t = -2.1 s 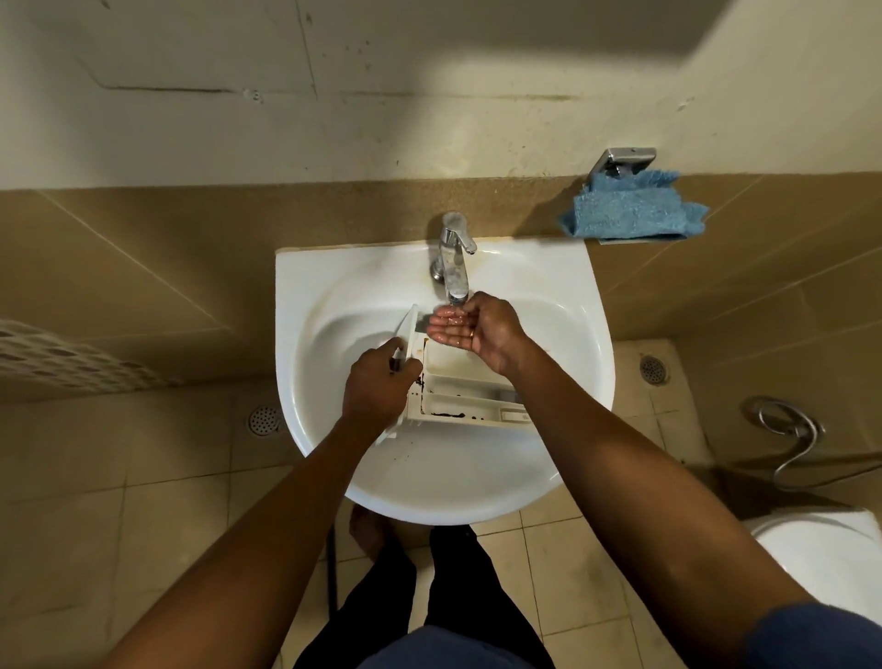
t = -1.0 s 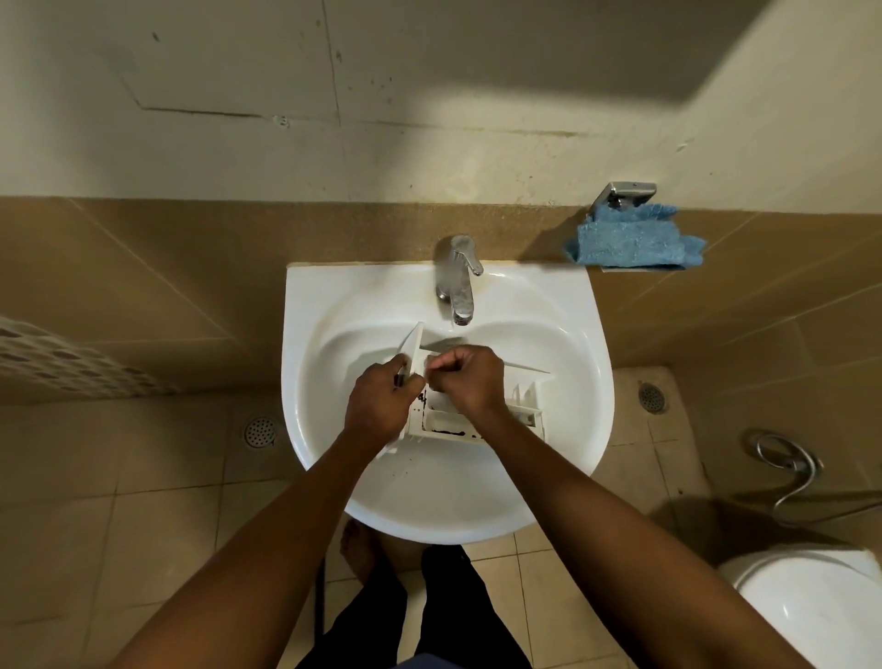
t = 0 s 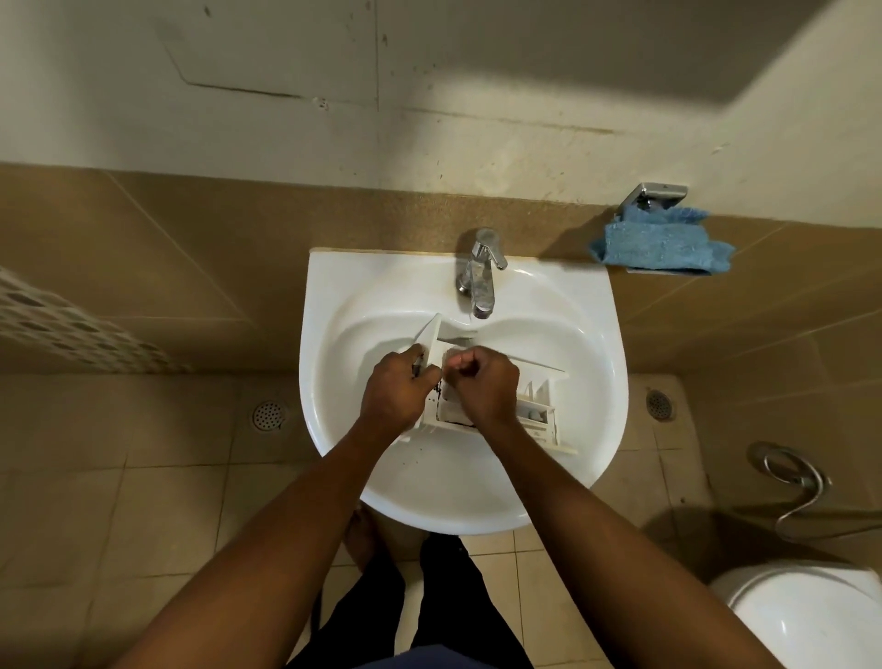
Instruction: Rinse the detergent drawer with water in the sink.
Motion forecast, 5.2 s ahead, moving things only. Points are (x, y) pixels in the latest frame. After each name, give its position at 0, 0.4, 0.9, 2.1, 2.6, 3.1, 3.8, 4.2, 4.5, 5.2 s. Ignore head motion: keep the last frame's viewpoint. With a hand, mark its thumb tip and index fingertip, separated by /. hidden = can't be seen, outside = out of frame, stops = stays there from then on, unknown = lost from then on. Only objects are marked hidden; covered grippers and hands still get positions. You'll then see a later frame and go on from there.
right hand: (450, 374)/(450, 368) (449, 370)/(449, 367) (446, 354)/(454, 354) (459, 351)/(454, 343) (443, 353)/(446, 340) (448, 370)/(450, 363) (447, 364)/(456, 358) (448, 366)/(452, 359) (434, 351)/(451, 352) (492, 297)/(472, 306)

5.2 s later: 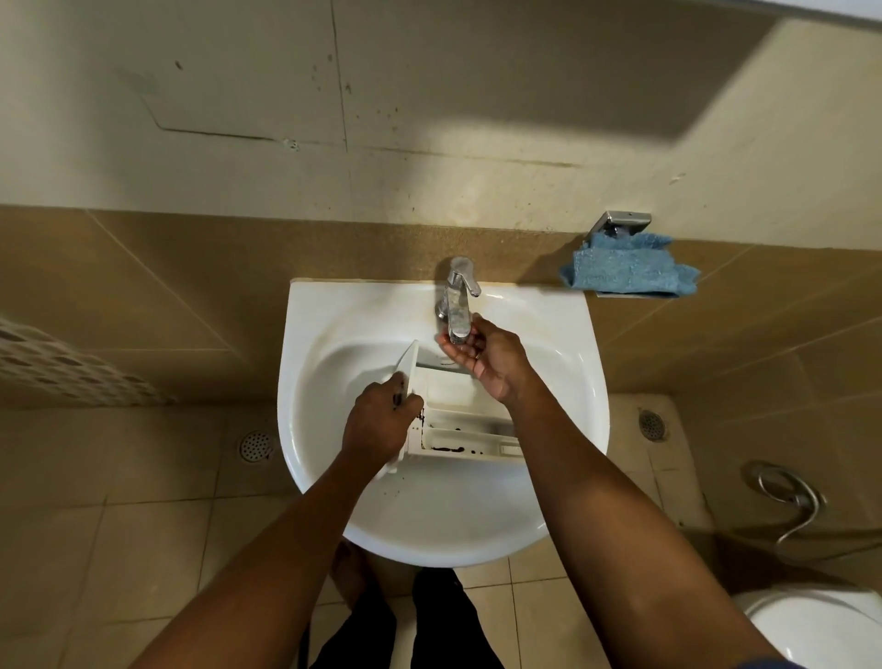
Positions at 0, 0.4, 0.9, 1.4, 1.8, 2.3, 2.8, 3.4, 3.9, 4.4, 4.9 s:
right hand: (470, 322)/(452, 331) (441, 359)/(422, 368) (428, 405)/(431, 398) (435, 384)/(429, 380) (453, 362)/(447, 354) (463, 350)/(442, 356) (439, 381)/(428, 373) (448, 392)/(427, 384) (457, 364)/(444, 356) (439, 388)/(419, 379) (453, 392)/(432, 393)

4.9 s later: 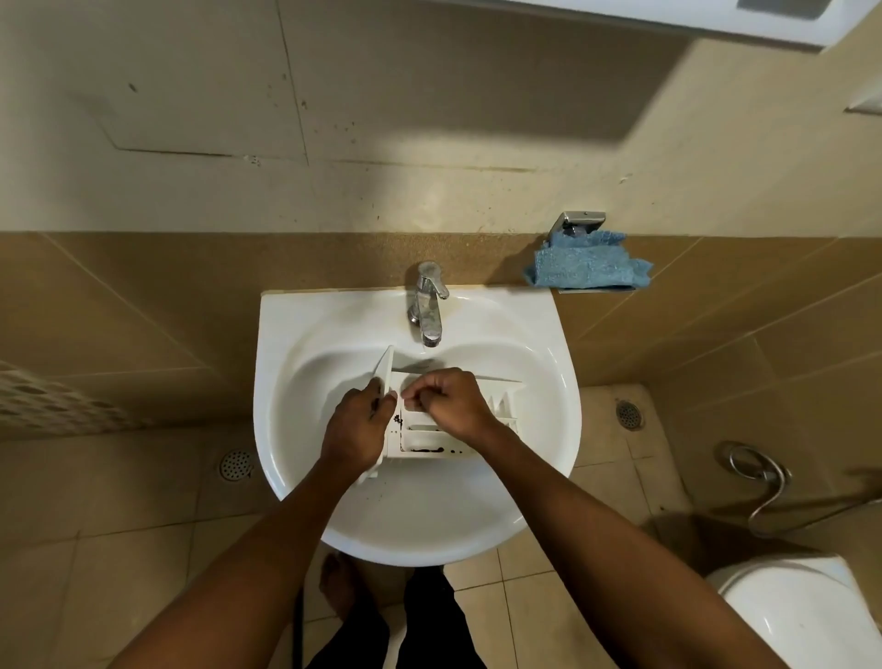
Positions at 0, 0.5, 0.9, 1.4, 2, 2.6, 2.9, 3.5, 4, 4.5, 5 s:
right hand: (428, 394)/(408, 396) (427, 402)/(410, 408) (450, 355)/(432, 344) (431, 351)/(406, 339) (447, 401)/(455, 416) (417, 393)/(421, 414) (446, 397)/(450, 420) (430, 405)/(416, 416) (438, 329)/(411, 334) (437, 337)/(414, 351) (416, 388)/(421, 407)

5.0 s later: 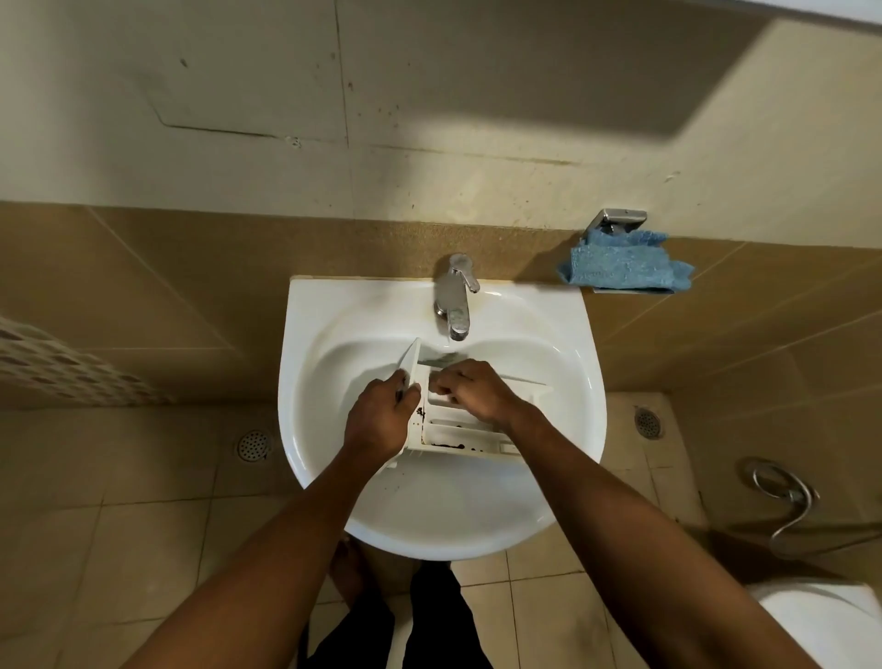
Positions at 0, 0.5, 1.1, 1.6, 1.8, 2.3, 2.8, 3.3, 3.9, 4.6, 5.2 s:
right hand: (441, 381)/(445, 400) (440, 386)/(443, 409) (464, 401)/(458, 417) (465, 320)/(434, 321) (471, 329)/(452, 333) (464, 397)/(454, 410) (484, 398)/(492, 419) (487, 394)/(499, 412) (495, 388)/(489, 400) (463, 335)/(438, 320) (468, 377)/(438, 373)

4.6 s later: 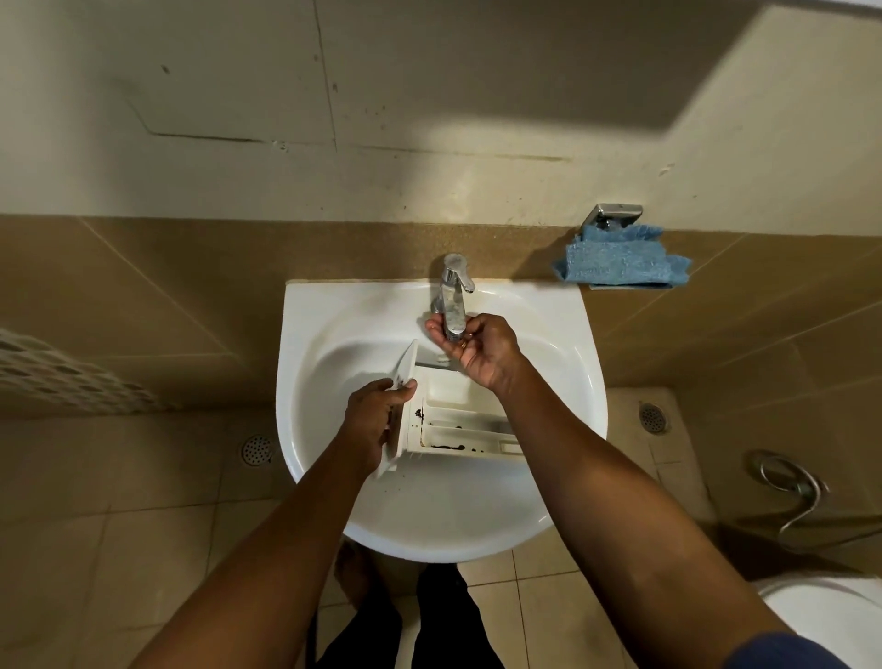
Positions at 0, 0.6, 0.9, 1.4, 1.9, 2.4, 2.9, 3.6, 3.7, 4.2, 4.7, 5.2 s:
left hand: (418, 387)/(404, 387) (418, 384)/(397, 392) (418, 384)/(392, 393) (418, 384)/(391, 392) (418, 383)/(390, 391) (417, 383)/(387, 392) (411, 380)/(387, 376) (409, 380)/(389, 377) (410, 380)/(389, 375) (408, 378)/(394, 378) stops
right hand: (460, 335)/(434, 321) (466, 378)/(436, 374) (447, 384)/(421, 370) (428, 383)/(435, 378) (433, 377)/(441, 374) (440, 380)/(433, 387) (426, 402)/(437, 414) (467, 400)/(475, 415) (483, 386)/(501, 410) (462, 323)/(431, 331) (455, 320)/(423, 323) (471, 398)/(466, 416)

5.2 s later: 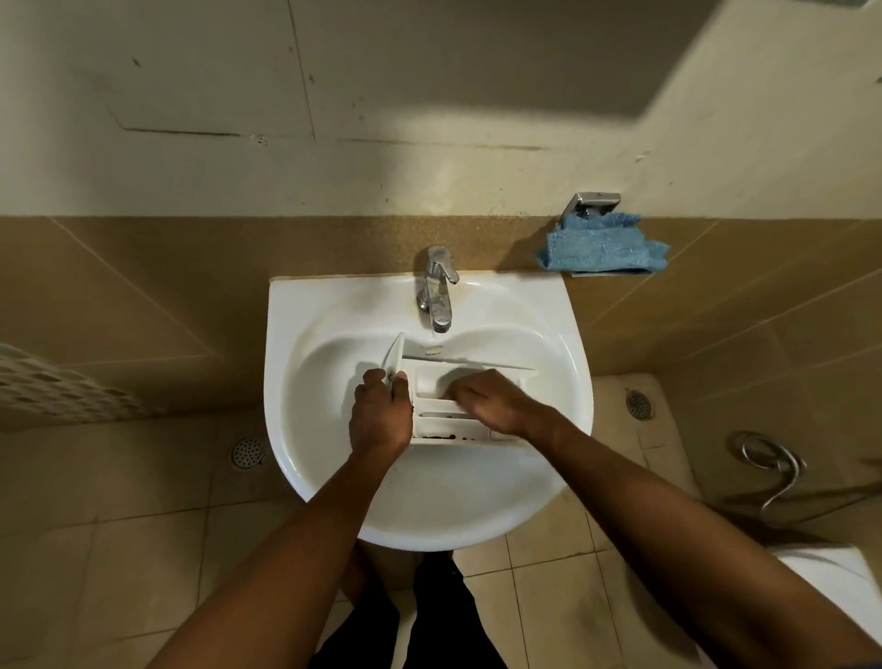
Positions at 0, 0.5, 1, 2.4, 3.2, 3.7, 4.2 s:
right hand: (459, 390)/(455, 407) (444, 391)/(436, 403) (489, 386)/(493, 404) (414, 388)/(431, 404) (463, 367)/(466, 386) (449, 315)/(421, 315) (447, 338)/(416, 348)

